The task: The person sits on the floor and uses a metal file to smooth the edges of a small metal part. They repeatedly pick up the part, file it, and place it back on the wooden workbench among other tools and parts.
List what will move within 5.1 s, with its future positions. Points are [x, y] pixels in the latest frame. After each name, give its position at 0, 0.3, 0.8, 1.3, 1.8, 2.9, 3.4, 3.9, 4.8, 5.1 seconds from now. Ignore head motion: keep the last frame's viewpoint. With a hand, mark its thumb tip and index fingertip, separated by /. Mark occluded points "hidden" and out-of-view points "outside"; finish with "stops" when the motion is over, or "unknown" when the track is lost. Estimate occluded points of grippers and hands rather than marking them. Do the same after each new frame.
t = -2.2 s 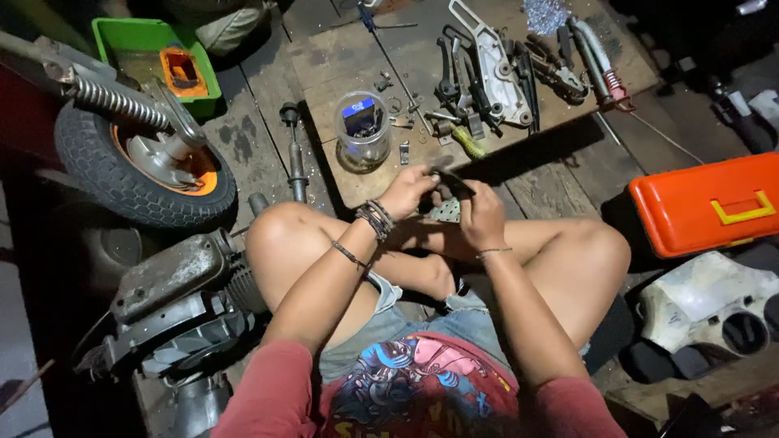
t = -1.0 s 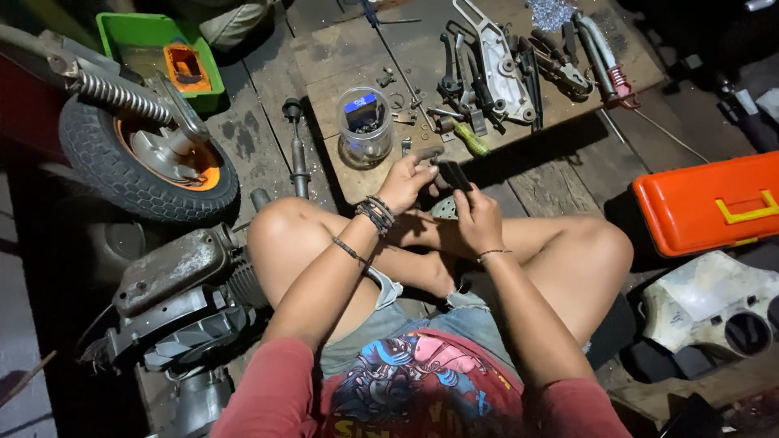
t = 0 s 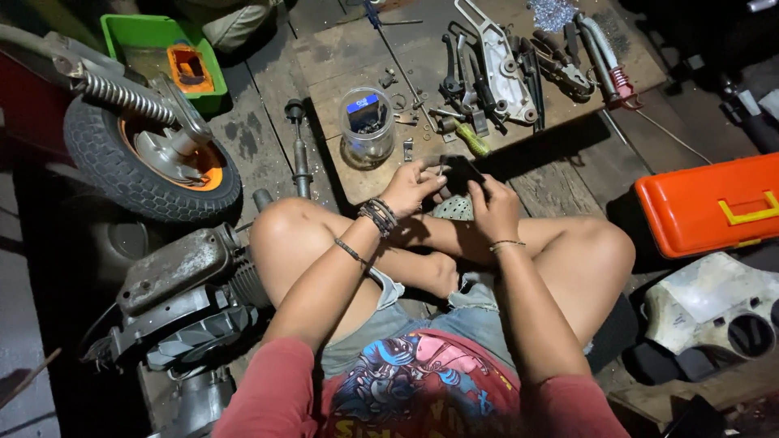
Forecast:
dark flat abrasive piece (sandpaper/file): [461, 173] [463, 175] [479, 165] [490, 166] [497, 162] [454, 179] [464, 181] [480, 174] [492, 122] [491, 110]
left hand: [444, 179]/[444, 161] [444, 180]/[447, 164] [445, 180]/[448, 160] [445, 177]/[439, 161] [442, 168]/[438, 155] [445, 170]/[434, 156] [447, 167]/[439, 157] [455, 183]/[449, 171] [377, 111]/[375, 104] [372, 120]/[369, 117]
right hand: [473, 184]/[473, 185] [467, 189]/[464, 193] [485, 181]/[484, 180] [491, 179]/[489, 182] [527, 174]/[493, 182] [470, 192]/[459, 198] [480, 180]/[478, 210] [496, 175]/[462, 193] [504, 143]/[501, 167] [500, 131]/[498, 150]

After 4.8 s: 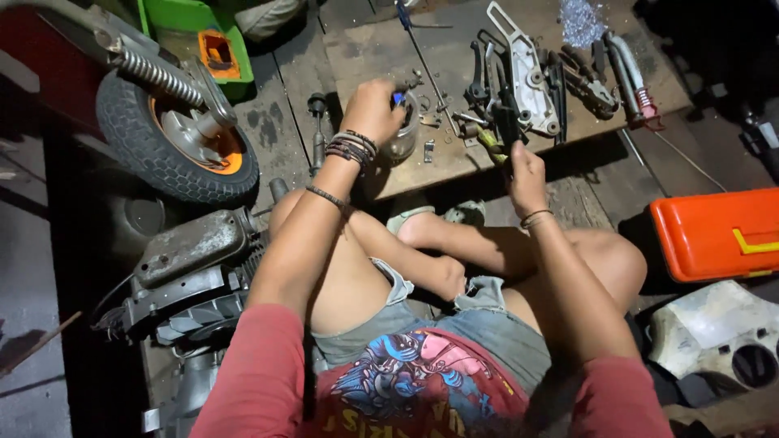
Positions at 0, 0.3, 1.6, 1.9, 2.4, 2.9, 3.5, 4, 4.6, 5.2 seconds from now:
dark flat abrasive piece (sandpaper/file): [506, 125] [506, 114] [524, 135] [525, 139] [519, 144] [492, 159] [492, 158] [508, 150] [486, 165] [506, 156]
small metal bolt: [441, 107] [441, 107] hidden hidden hidden [467, 149] stops
left hand: [394, 107]/[392, 101] [387, 116]/[385, 114] [447, 99]/[445, 105] [440, 99]/[439, 107] [479, 116]/[471, 109] [462, 158]/[462, 150] [460, 151]/[461, 156] [464, 151]/[465, 151] [467, 157]/[469, 149] [467, 156]/[470, 146]
right hand: [517, 147]/[512, 171] [514, 135]/[510, 154] [517, 144]/[520, 153] [518, 148]/[522, 160] [520, 159]/[524, 152] [499, 173]/[500, 166] [497, 175]/[498, 170] [513, 170]/[513, 164] [497, 184]/[494, 170] [517, 173]/[514, 161]

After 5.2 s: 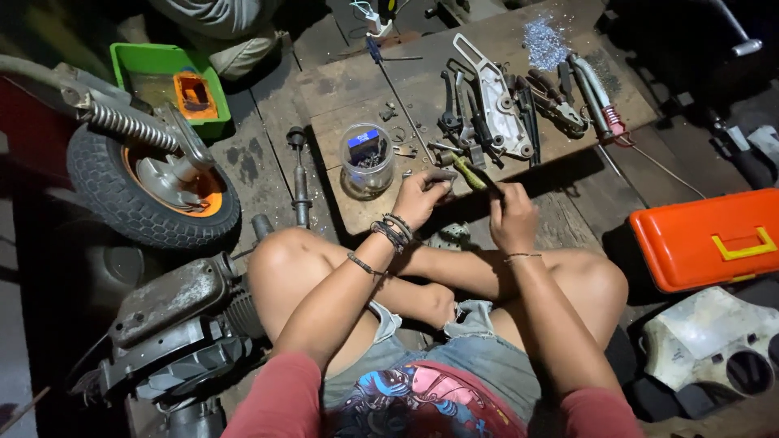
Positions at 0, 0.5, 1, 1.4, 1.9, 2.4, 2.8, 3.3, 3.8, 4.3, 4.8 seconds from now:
dark flat abrasive piece (sandpaper/file): [486, 184] [481, 188] [473, 191] [480, 182] [472, 190] [477, 189] [490, 183] [482, 185] [480, 190] [473, 180] [468, 182]
left hand: [447, 185]/[450, 175] [449, 184]/[449, 173] [448, 183]/[452, 170] [442, 180]/[440, 174] [447, 184]/[446, 176] [444, 179]/[443, 174] [444, 177]/[445, 175] [440, 174]/[441, 177] [446, 179]/[446, 175] [441, 171]/[437, 165] [457, 196]/[454, 188]
right hand: [497, 200]/[494, 188] [491, 203]/[488, 194] [484, 203]/[482, 196] [507, 194]/[489, 196] [479, 203]/[485, 199] [485, 203]/[484, 203] [490, 198]/[494, 195] [493, 199]/[487, 219] [503, 201]/[481, 197] [477, 204]/[476, 194] [474, 204]/[473, 191]

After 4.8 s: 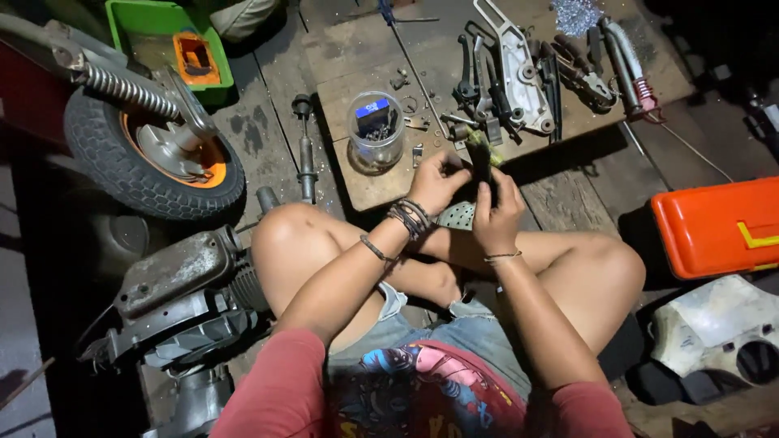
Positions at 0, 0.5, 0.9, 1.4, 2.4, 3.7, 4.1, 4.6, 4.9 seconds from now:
dark flat abrasive piece (sandpaper/file): [480, 159] [474, 159] [468, 161] [480, 163] [487, 182] [497, 178] [504, 174] [493, 168] [490, 169]
small metal bolt: [469, 170] [461, 166] [453, 153] [470, 162] [471, 186] [475, 186] [480, 187] [466, 168] [466, 169]
left hand: [468, 174]/[464, 165] [462, 175]/[457, 167] [450, 155]/[444, 153] [468, 168]/[464, 161] [466, 189]/[470, 190] [476, 191]/[476, 193] [477, 190]/[477, 197] [465, 168]/[455, 183] [466, 171]/[458, 183]
right hand: [485, 183]/[484, 170] [479, 187]/[479, 167] [475, 192]/[473, 169] [486, 188]/[485, 169] [478, 194]/[484, 194] [487, 192]/[488, 191] [493, 188]/[492, 187] [491, 190]/[486, 188] [488, 192]/[483, 189]

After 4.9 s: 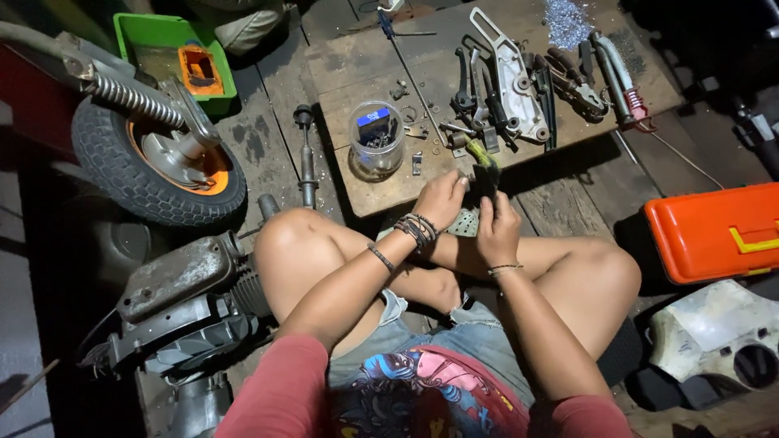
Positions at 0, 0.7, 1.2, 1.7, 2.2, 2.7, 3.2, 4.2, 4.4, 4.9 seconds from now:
dark flat abrasive piece (sandpaper/file): [488, 178] [479, 182] [474, 183] [475, 181] [475, 179] [468, 180] [468, 184] [477, 186] stops
right hand: [487, 200]/[482, 197] [481, 202]/[477, 198] [478, 202]/[478, 194] [480, 203]/[486, 178] [479, 202]/[484, 176] [477, 203]/[479, 177] [477, 204]/[476, 179] [485, 208]/[485, 179] stops

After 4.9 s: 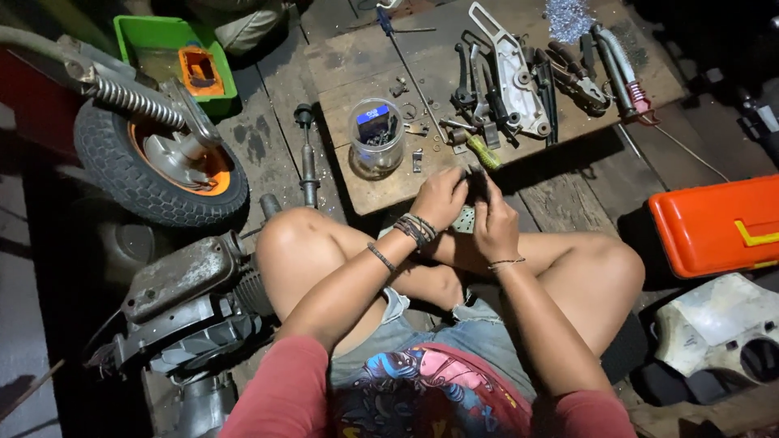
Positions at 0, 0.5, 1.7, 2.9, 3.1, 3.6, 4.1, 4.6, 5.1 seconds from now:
left hand: [463, 182]/[462, 186] [468, 194]/[468, 190] [462, 180]/[457, 181] [462, 169]/[451, 172] [465, 170]/[453, 175] [461, 186]/[457, 191] [464, 198]/[467, 203] [461, 189]/[465, 199] [463, 184]/[459, 197]

